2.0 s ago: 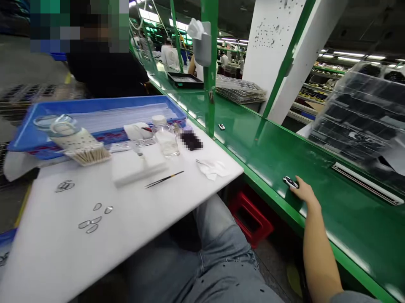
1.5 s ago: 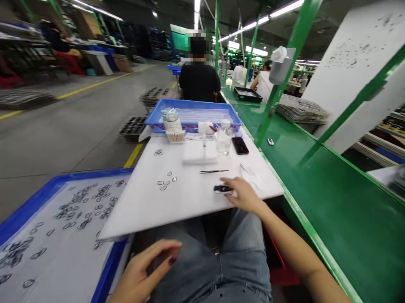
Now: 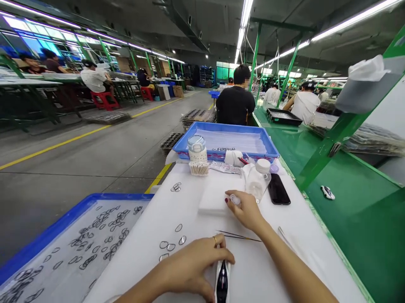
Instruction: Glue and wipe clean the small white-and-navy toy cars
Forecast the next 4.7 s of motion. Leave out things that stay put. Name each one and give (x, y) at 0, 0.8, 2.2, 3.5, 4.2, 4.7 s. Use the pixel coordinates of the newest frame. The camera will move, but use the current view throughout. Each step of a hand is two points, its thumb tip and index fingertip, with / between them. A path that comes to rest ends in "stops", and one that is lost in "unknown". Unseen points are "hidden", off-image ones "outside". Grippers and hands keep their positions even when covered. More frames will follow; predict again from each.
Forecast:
glue syringe: (234, 199) (230, 204) (228, 191) (219, 192) (234, 199) (217, 225)
left hand: outside/(233, 267) outside/(232, 265) (226, 301)/(233, 265) outside/(232, 265) outside/(234, 264) outside/(234, 265)
right hand: (228, 202)/(223, 195) (228, 205)/(223, 195) (226, 195)/(227, 197) (223, 198)/(226, 200) (226, 209)/(227, 211) (232, 232)/(233, 215)

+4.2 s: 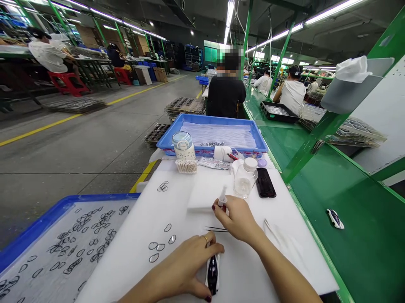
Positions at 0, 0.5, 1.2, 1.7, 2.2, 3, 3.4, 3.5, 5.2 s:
white-and-navy toy car: (213, 274) (213, 274) (213, 275) (214, 279) (214, 284) (219, 272) (218, 272) (218, 271) (219, 284)
white-and-navy toy car: (335, 219) (335, 219) (343, 228) (294, 218) (291, 214) stops
glue syringe: (222, 198) (206, 222) (206, 222) (206, 222) (227, 213) (249, 268) (245, 265) (245, 264) hidden
left hand: outside/(224, 255) (210, 302)/(224, 256) outside/(223, 258) outside/(223, 259) outside/(223, 262) (224, 278)/(221, 271) (222, 279)/(213, 282) (221, 280)/(213, 283) (221, 298)/(228, 262)
right hand: (215, 207)/(216, 209) (221, 229)/(222, 212) (343, 230)/(356, 226) (285, 217)/(284, 207) (218, 226)/(213, 228) (246, 257)/(249, 282) (227, 254)/(247, 280) (224, 255)/(247, 278) unknown

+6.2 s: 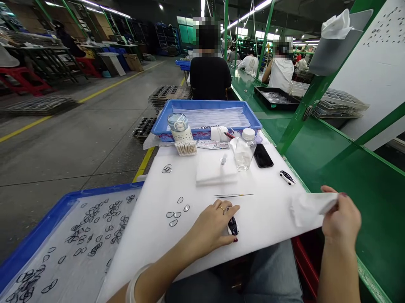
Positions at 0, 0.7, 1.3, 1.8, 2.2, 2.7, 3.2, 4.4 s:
white wiping cloth: (311, 209) (242, 134) (302, 133) (297, 139) (241, 135) (264, 265) (244, 256) (220, 224)
clear plastic bottle with white cap: (245, 149) (245, 150) (309, 103) (283, 129) (244, 152) stops
small black-rimmed clear window piece: (173, 223) (173, 223) (173, 223) (173, 223) (173, 223) (174, 222) (228, 228) (219, 230)
left hand: (234, 239)/(240, 211) (236, 248)/(240, 208) (237, 247)/(240, 207) (234, 231)/(234, 203) (142, 202)/(150, 202) (169, 224)/(172, 223) (227, 229)/(231, 222) (219, 228)/(221, 226)
right hand: (332, 189)/(326, 197) (243, 136)/(243, 129) (333, 102)/(321, 105) (308, 114)/(299, 120) (245, 138)/(247, 131) (268, 199)/(270, 215) (227, 230)/(229, 238) (231, 231)/(221, 228)

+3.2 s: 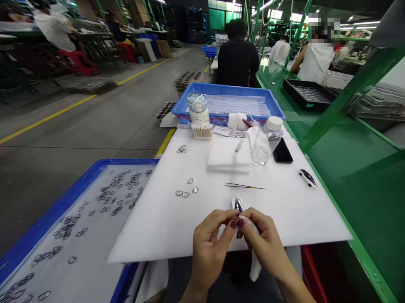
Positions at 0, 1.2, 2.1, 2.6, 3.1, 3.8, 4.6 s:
white-and-navy toy car: (237, 210) (237, 210) (238, 206) (238, 210) (237, 209) (241, 218) (240, 219)
white wiping cloth: (254, 257) (233, 216) (247, 214) (246, 212) (247, 214) (259, 218) (251, 237)
small black-rimmed clear window piece: (237, 219) (228, 219) hidden hidden hidden hidden hidden
left hand: (235, 220)/(241, 214) (228, 217)/(229, 215) (240, 217)/(242, 212) (235, 215)/(236, 205) (234, 215)/(235, 204) (236, 221)/(240, 210) (236, 225)/(239, 213)
right hand: (236, 221)/(236, 230) (240, 223)/(230, 217) (249, 213)/(245, 213) (246, 213)/(245, 213) (246, 213)/(245, 213) (260, 220)/(255, 215) (257, 232)/(250, 229)

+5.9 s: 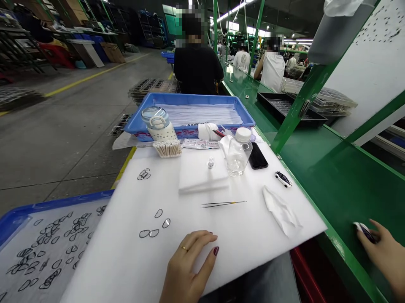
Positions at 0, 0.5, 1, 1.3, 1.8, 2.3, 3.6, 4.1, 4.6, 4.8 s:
white-and-navy toy car: (283, 179) (285, 179) (244, 213) (204, 246) (216, 254) (220, 238) (220, 241) stops
glue syringe: (211, 163) (211, 163) (211, 163) (211, 163) (218, 170) (250, 226) (243, 211) (207, 169) stops
black tweezers with yellow band: (224, 204) (224, 204) (224, 204) (224, 204) (224, 204) (224, 204) (224, 204) (220, 205) (224, 211) (237, 219)

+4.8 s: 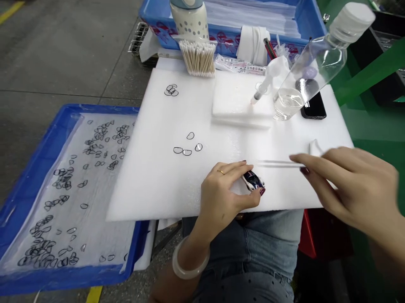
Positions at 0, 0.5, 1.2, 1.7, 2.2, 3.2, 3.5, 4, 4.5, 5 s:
white-and-navy toy car: (254, 181) (253, 181) (248, 188) (252, 188) (249, 184) stops
white wiping cloth: (316, 148) (316, 148) (316, 148) (327, 167) (316, 157) (373, 185) outside (300, 181) (279, 187) (308, 186)
black tweezers with yellow band: (288, 163) (279, 181) (258, 143) (261, 151) stops
small black-rimmed clear window piece: (187, 152) (187, 152) (187, 152) (187, 152) (194, 158) (207, 170) (213, 170) (241, 187) (242, 188) (253, 193)
left hand: (255, 186)/(252, 167) (257, 186)/(253, 167) (248, 192)/(254, 174) (247, 199)/(253, 174) (185, 149)/(188, 148) (203, 167)/(206, 169) (218, 173)/(216, 169) (240, 189)/(242, 183) (245, 189)/(244, 182) (251, 194)/(248, 184)
right hand: (300, 167)/(290, 159) (291, 183)/(286, 178) (271, 139)/(265, 134) (324, 144)/(319, 146) (320, 148)/(316, 148) outside/(392, 177) outside (281, 181)/(280, 183) (270, 191)/(264, 193) (295, 191)/(288, 189)

